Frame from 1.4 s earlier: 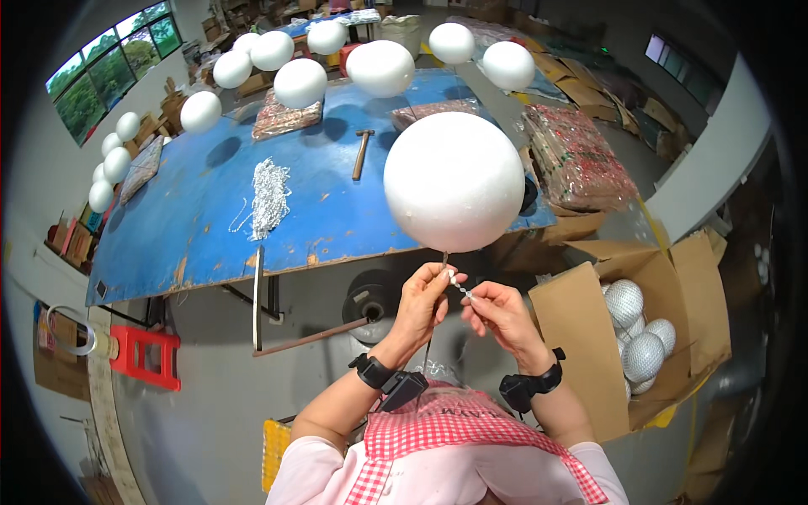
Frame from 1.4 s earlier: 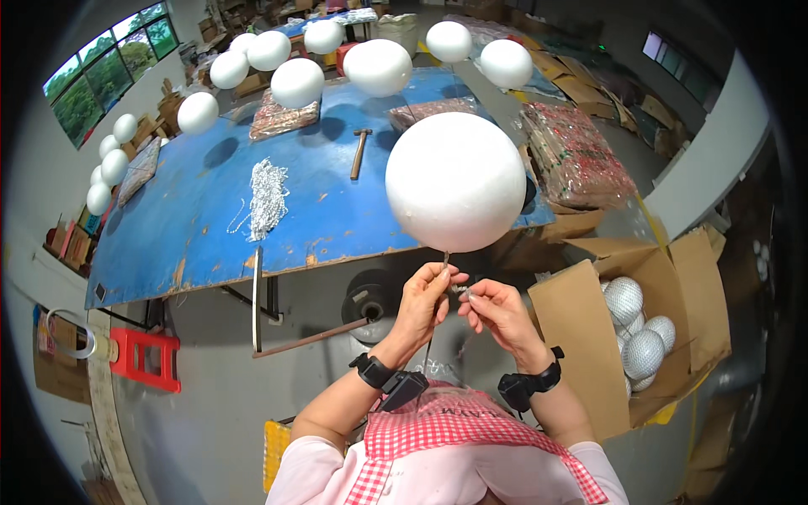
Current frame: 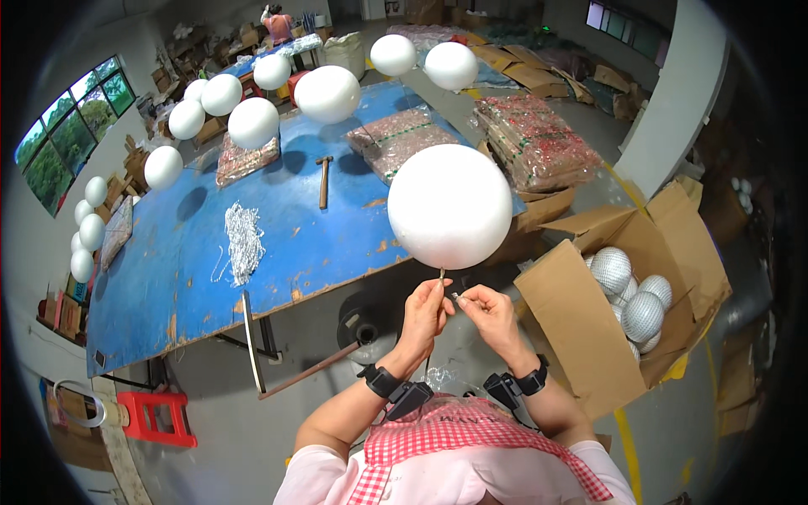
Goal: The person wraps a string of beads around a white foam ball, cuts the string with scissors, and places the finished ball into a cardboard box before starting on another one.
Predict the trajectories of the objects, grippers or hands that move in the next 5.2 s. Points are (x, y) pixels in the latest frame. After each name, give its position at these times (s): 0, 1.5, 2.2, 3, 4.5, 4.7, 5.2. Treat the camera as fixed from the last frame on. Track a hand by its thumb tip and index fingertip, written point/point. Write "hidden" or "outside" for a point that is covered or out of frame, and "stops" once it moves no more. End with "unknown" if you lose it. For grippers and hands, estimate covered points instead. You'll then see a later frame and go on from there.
white foam ball on a metal rod: (449, 207) (482, 214) (477, 210) (465, 206) (467, 217) stops
string of silver beads: (456, 297) (461, 279) (460, 276) (458, 272) (461, 286) (464, 288) (458, 283)
left hand: (443, 284)/(451, 281) (454, 281)/(461, 298) (450, 270)/(460, 294) (447, 266)/(450, 285) (450, 275)/(445, 289) stops
right hand: (463, 301)/(462, 303) (465, 277)/(463, 292) (469, 277)/(480, 297) (464, 275)/(470, 288) (460, 293)/(466, 304) (459, 293)/(462, 304) (464, 289)/(471, 289)

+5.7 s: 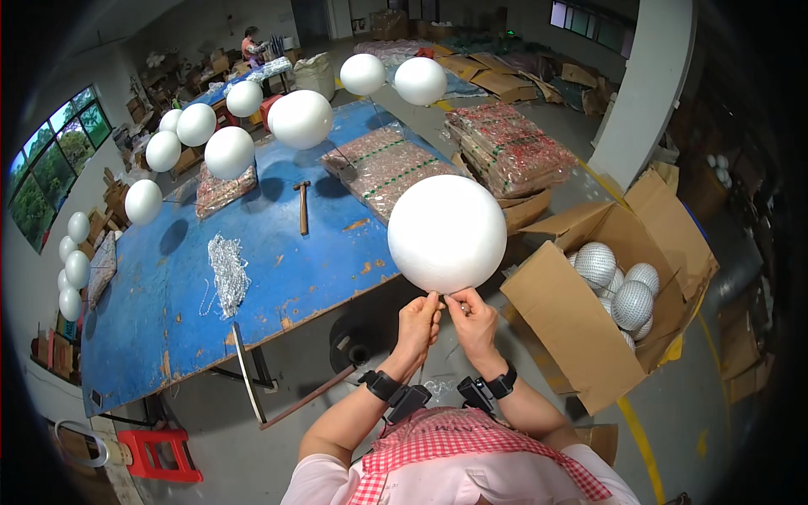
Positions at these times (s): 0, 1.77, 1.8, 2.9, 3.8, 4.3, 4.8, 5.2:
white foam ball on a metal rod: (447, 235) (436, 236) (436, 236) (444, 242) (451, 253) stops
string of silver beads: (444, 297) (447, 304) (448, 304) (454, 306) (449, 312) (456, 309) stops
left hand: (433, 294)/(440, 309) (429, 294)/(435, 309) (429, 293)/(436, 309) (435, 300)/(440, 315) (437, 310)/(444, 321) stops
right hand: (449, 299)/(455, 302) (455, 316)/(460, 319) (456, 316)/(461, 318) (462, 313)/(462, 314) (458, 317)/(457, 318) (469, 312)/(468, 313) stops

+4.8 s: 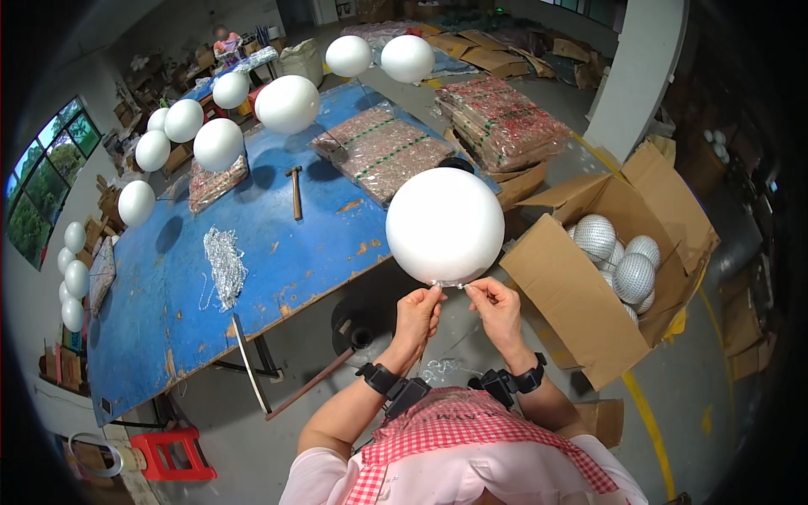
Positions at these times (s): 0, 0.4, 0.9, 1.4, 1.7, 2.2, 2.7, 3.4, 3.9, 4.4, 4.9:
white foam ball on a metal rod: (446, 227) (440, 227) (442, 226) (447, 238) (450, 242) (443, 235) (440, 237) (447, 239) (443, 243) stops
right hand: (469, 289)/(468, 291) (469, 293)/(471, 293) (453, 295)/(455, 289) (459, 289)/(464, 288) (462, 288)/(464, 290) (458, 286)/(459, 291) (448, 280)/(451, 285) (449, 281)/(454, 288) (448, 286)/(458, 291) (469, 305)/(478, 307) (467, 298)/(471, 309)

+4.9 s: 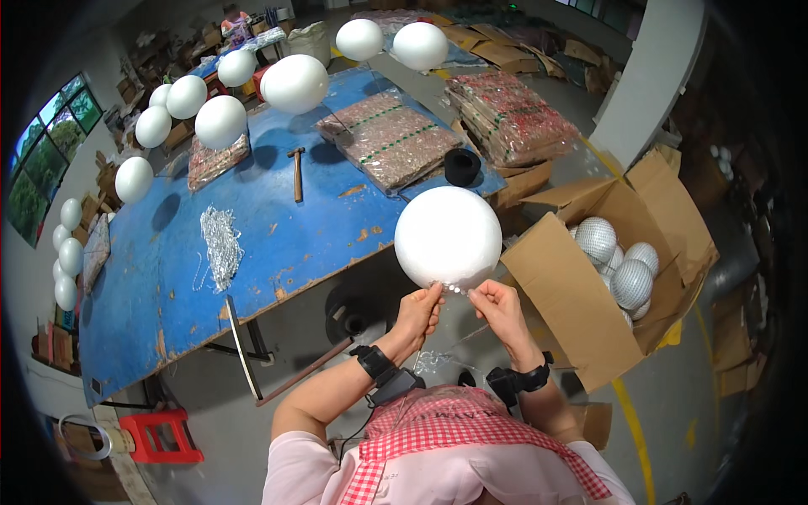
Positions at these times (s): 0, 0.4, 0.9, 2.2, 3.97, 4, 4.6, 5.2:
white foam ball on a metal rod: (448, 239) (449, 239) (448, 239) (440, 240) (463, 246) (463, 249) (471, 303) (503, 315)
string of silver beads: (457, 289) (462, 292) (449, 289) (446, 290) (454, 284) (455, 286) (472, 325) (499, 336)
left hand: (439, 284)/(440, 302) (441, 285)/(440, 303) (438, 282)/(439, 302) (435, 286)/(434, 307) (448, 299)/(457, 297) (450, 301)/(458, 299) (472, 336)/(478, 338) (498, 351)/(503, 349)
right hand: (472, 293)/(474, 304) (471, 289)/(473, 303) (458, 296)/(467, 297) (453, 293)/(455, 304) (466, 288)/(467, 302) (467, 290)/(467, 304) (480, 330)/(473, 340) (505, 337)/(506, 349)

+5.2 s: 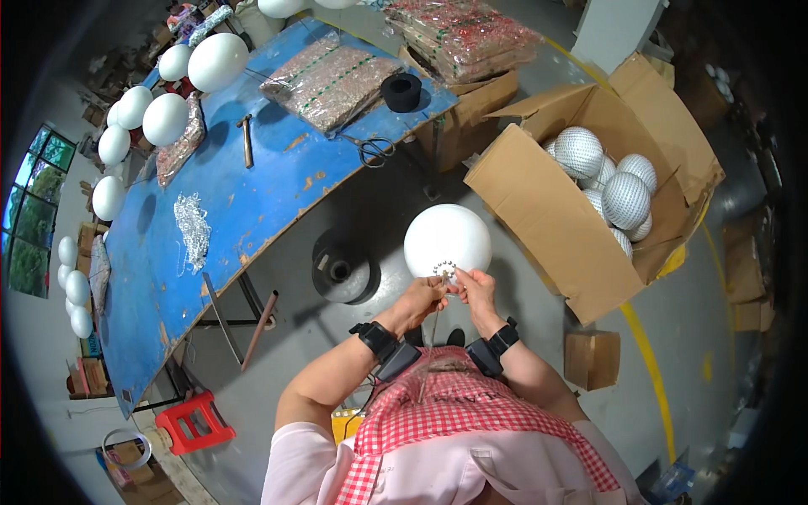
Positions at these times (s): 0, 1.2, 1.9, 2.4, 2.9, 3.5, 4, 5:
white foam ball on a metal rod: (448, 245) (432, 221) (396, 164) (419, 164) (414, 158) (418, 134) (429, 124) (443, 129)
string of silver beads: (448, 270) (423, 256) (417, 241) (408, 238) (410, 240) (424, 240) (424, 234) (427, 234)
left hand: (446, 287)/(454, 285) (420, 274)/(420, 270) (391, 223)/(381, 251) (401, 233)/(391, 262) (397, 234)/(393, 262) (397, 228)/(388, 254) (409, 221)/(401, 246) (412, 231)/(409, 259)
right hand: (457, 270)/(460, 283) (432, 250)/(441, 258) (431, 269)/(441, 265) (414, 259)/(416, 247) (413, 249)/(418, 253) (425, 246)/(435, 246) (430, 251)/(438, 241) (436, 242)/(443, 253)

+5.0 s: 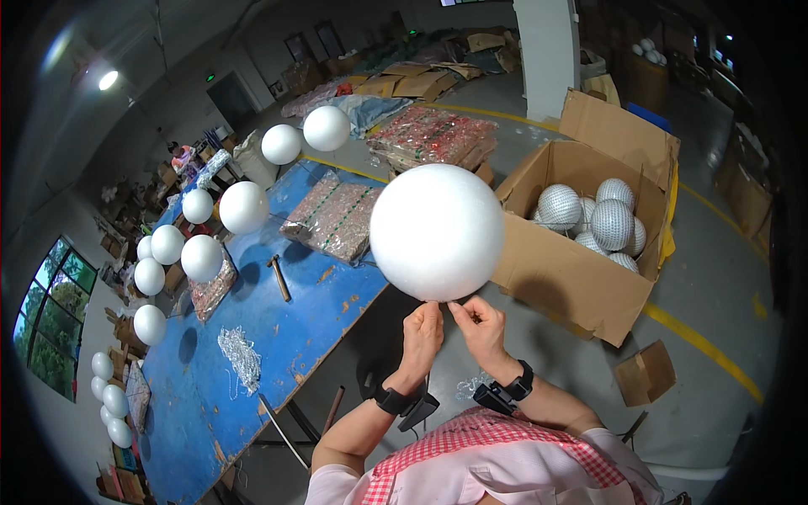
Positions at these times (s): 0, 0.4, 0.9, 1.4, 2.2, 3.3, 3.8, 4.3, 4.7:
white foam ball on a metal rod: (437, 232) (441, 231) (447, 222) (449, 220) (441, 207) (432, 232) (444, 240) (415, 250) (421, 256)
string of silver beads: (447, 303) (458, 312) (458, 309) (456, 306) (463, 306) (453, 298) (447, 306) (457, 317) (454, 313)
left hand: (437, 304)/(440, 324) (439, 302)/(432, 307) (440, 299)/(428, 304) (446, 301)/(432, 306) (440, 293)/(430, 283) (416, 293)/(429, 313) (425, 302)/(441, 322) (416, 307)/(425, 326) (410, 310)/(430, 333)
right hand: (454, 306)/(461, 312) (449, 312)/(456, 310) (457, 320)/(462, 312) (461, 311)/(464, 306) (463, 315)/(467, 314) (467, 302)/(471, 308) (457, 307)/(466, 318) (470, 324)/(476, 321) (468, 318)/(476, 321)

